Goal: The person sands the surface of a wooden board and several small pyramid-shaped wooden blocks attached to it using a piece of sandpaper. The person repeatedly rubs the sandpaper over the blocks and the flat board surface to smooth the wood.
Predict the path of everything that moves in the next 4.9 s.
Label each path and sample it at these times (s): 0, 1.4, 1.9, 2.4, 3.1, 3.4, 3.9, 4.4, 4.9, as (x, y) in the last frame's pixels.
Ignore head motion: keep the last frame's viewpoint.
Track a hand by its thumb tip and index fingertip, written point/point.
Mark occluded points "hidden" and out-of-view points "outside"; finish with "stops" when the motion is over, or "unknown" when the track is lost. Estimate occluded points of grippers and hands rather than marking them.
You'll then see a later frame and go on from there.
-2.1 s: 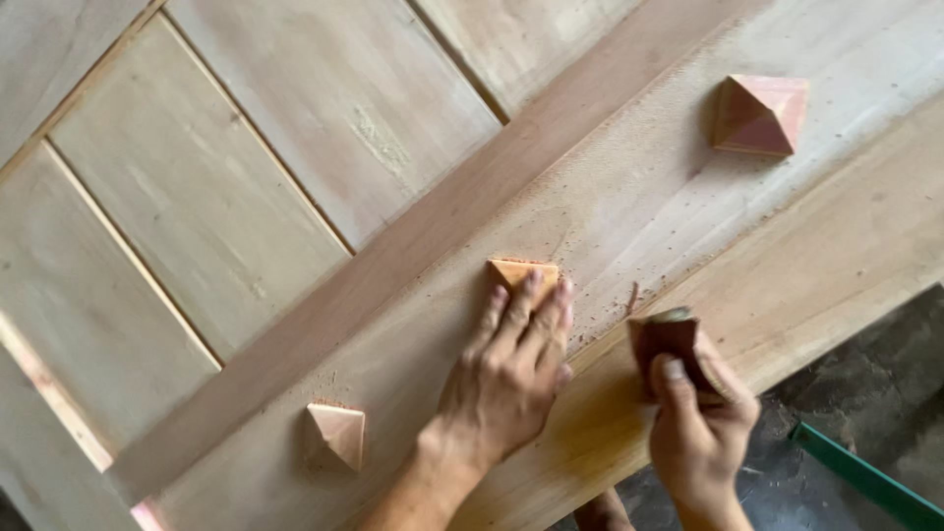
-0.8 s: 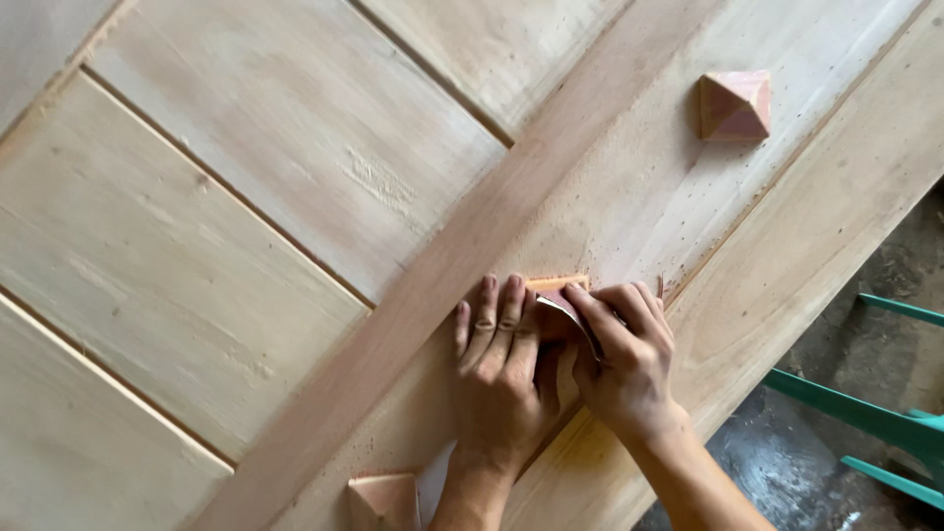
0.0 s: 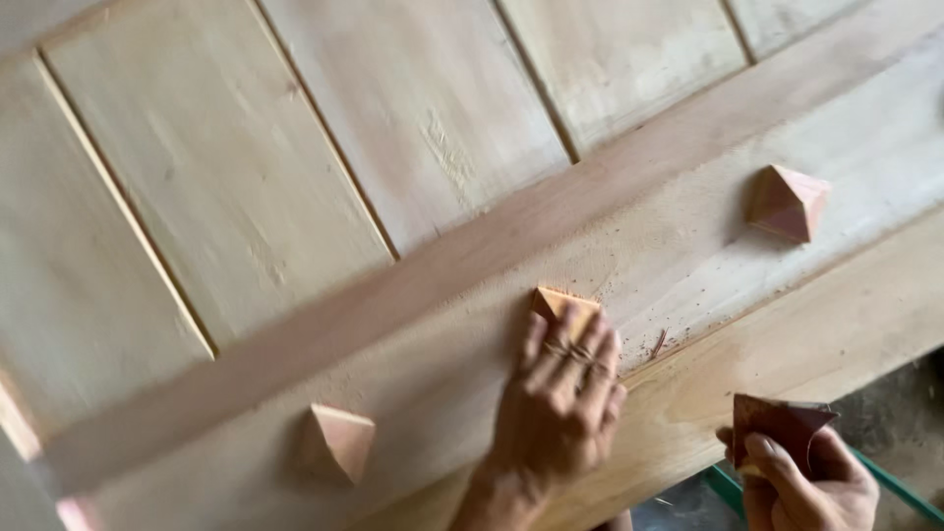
reddish-brown piece of sandpaper: (779, 428) (549, 326) (549, 323) (560, 324) (528, 304) (541, 319) (576, 338) (527, 303) (572, 314)
left hand: (622, 367)/(613, 327) (506, 398)/(479, 374) (507, 390)/(493, 381) (507, 384)/(488, 389) (504, 384)/(482, 388) (500, 389)/(481, 395) (499, 380)/(487, 391) (506, 378)/(491, 383) (511, 366)/(497, 377)
right hand: (760, 428)/(763, 404) (540, 334)/(537, 323) (541, 340)/(538, 329) (543, 336)/(579, 333) (522, 329)/(555, 315) (528, 342)/(554, 326) (545, 347)/(570, 338) (524, 339)/(529, 313) (543, 333)/(555, 310)

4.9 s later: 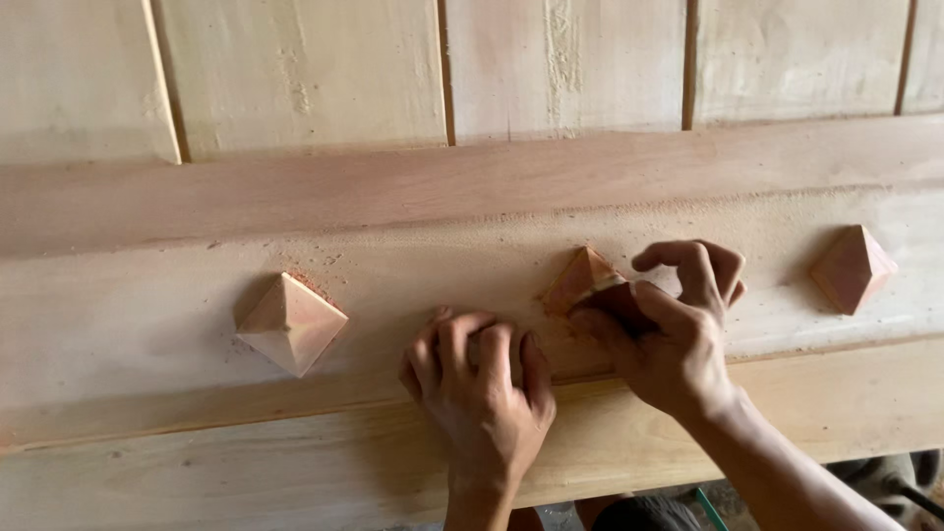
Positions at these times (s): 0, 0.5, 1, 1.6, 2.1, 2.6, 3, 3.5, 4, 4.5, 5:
reddish-brown piece of sandpaper: (612, 304) (577, 273) (583, 310) (780, 314) (608, 296) (624, 304) (639, 277) (596, 315) (339, 447) outside outside
left hand: (527, 331)/(507, 337) (525, 335)/(511, 338) (524, 348)/(505, 344) (723, 456)/(683, 382) (622, 360)/(582, 324) (593, 346)/(560, 315) (610, 344)/(568, 314) (602, 332)/(604, 311) (344, 505)/(363, 458) outside outside
right hand: (570, 311)/(596, 292) (549, 307)/(590, 288) (541, 314)/(581, 294) (748, 331)/(777, 315) (593, 292)/(585, 267) (632, 304)/(601, 278) (656, 277)/(636, 223) (622, 331)/(611, 286) outside/(391, 433) outside outside

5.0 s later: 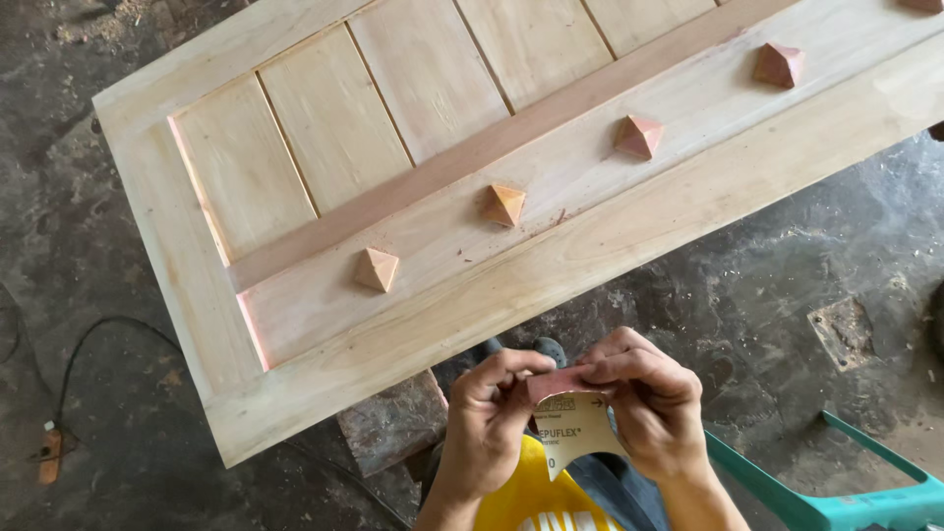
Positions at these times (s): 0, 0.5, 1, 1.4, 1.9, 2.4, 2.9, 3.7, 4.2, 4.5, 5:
reddish-brown piece of sandpaper: (571, 413) (570, 413) (581, 420) (561, 392) (579, 390) (563, 393) (558, 394) (552, 412) (531, 437) (563, 410) (555, 360)
left hand: (541, 382)/(552, 378) (568, 407)/(567, 383) (587, 401)/(576, 397) (547, 384)/(550, 371) (557, 392)/(558, 391) (538, 388)/(552, 383) (540, 400)/(562, 385) (538, 432)/(537, 383) (519, 476)/(536, 404) (534, 426)/(535, 372) (520, 382)/(516, 356)
right hand: (608, 386)/(590, 380) (612, 396)/(594, 392) (592, 403)/(593, 393) (611, 489)/(594, 403) (580, 427)/(592, 402) (569, 410)/(627, 350) (574, 397)/(575, 364) (560, 425)/(567, 389) (551, 448)/(555, 416) (596, 380)/(589, 372) (545, 423)/(552, 381)

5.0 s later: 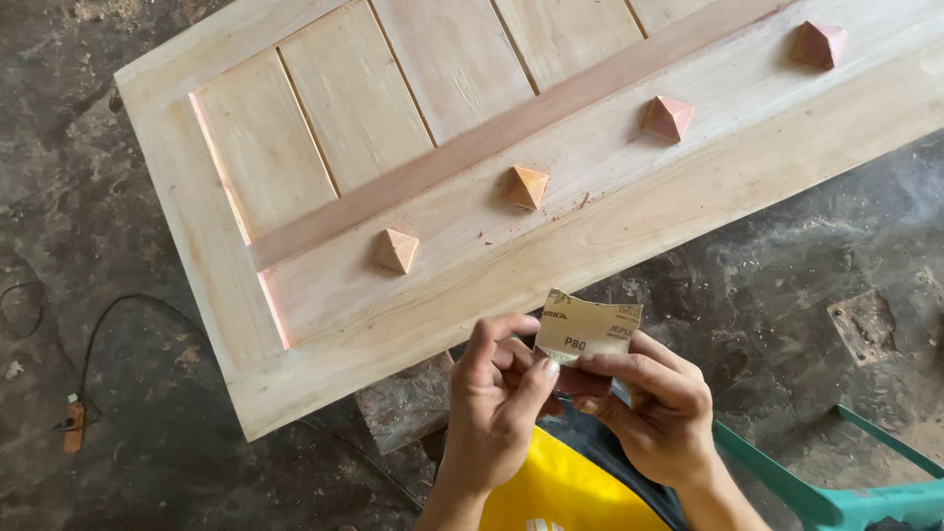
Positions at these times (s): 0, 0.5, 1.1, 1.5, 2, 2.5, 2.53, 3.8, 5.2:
reddish-brown piece of sandpaper: (586, 336) (595, 340) (596, 369) (600, 388) (588, 347) (511, 243) (510, 237) (517, 164) (528, 183)
left hand: (549, 357)/(545, 331) (586, 368)/(570, 354) (570, 364)/(585, 344) (597, 415)/(604, 382) (584, 362)/(574, 348) (486, 246)/(474, 219) (486, 242)/(474, 217) (514, 202)/(490, 196) (497, 215)/(494, 206)
right hand: (574, 398)/(583, 357) (635, 361)/(629, 343) (613, 378)/(608, 345) (626, 383)/(623, 387) (634, 377)/(614, 305) (523, 264)/(518, 246) (523, 256)/(517, 241) (511, 170)/(512, 161) (527, 184)/(536, 189)

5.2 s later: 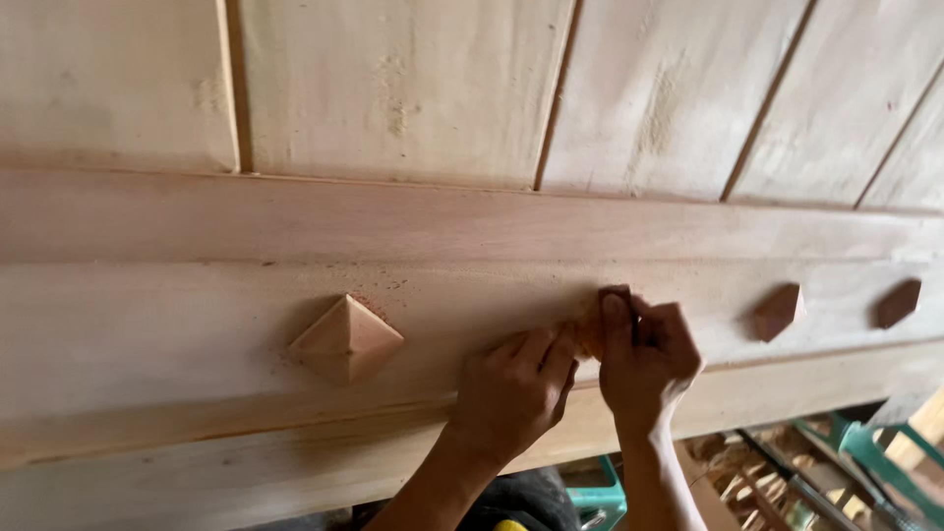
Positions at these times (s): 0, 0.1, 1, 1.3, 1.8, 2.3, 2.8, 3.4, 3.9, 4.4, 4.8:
reddish-brown piece of sandpaper: (617, 301) (607, 337) (612, 303) (618, 295) (619, 301) (622, 339) (614, 339) (603, 344) (618, 305) (621, 297) (620, 353)
left hand: (568, 361)/(567, 335) (572, 347)/(571, 327) (566, 352)/(566, 347) (565, 356)/(569, 335) (571, 345)/(582, 315) (572, 353)/(582, 328) (561, 360)/(572, 331) (563, 360)/(567, 352) (572, 355)/(569, 347) (570, 370)/(569, 359) (563, 340)/(560, 339)
right hand: (617, 304)/(624, 322) (604, 329)/(612, 342) (608, 302)/(618, 326) (617, 301)/(625, 317) (619, 302)/(630, 318) (617, 320)/(626, 333) (606, 326)/(613, 339) (596, 338)/(609, 351) (608, 302)/(620, 325) (618, 292)/(628, 318) (604, 339)/(616, 359)

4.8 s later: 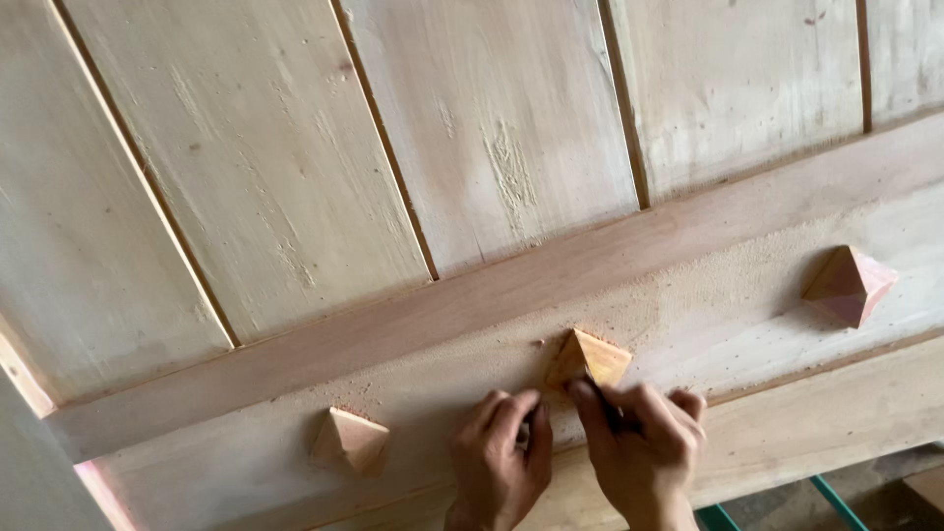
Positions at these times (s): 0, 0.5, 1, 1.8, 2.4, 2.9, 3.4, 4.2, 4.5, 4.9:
reddish-brown piece of sandpaper: (602, 398) (754, 404) (838, 412) outside (911, 344) (912, 328) (905, 324) (925, 313) (926, 316) (938, 310)
left hand: (546, 397)/(542, 397) (640, 478)/(623, 436) (645, 459)/(627, 426) (885, 329)/(903, 244) (870, 321)/(900, 243) (881, 321)/(911, 252) (882, 319)/(919, 252) (897, 316)/(926, 246) (892, 322)/(926, 252) (893, 311)/(923, 242)
right hand: (581, 388)/(600, 406) (759, 394)/(765, 402) (838, 412)/(835, 414) (935, 305)/outside (905, 337)/(921, 340) (915, 316)/(917, 319) (908, 318)/(913, 333) (941, 299)/(935, 321) (939, 303)/(936, 320) (939, 308)/(939, 326)

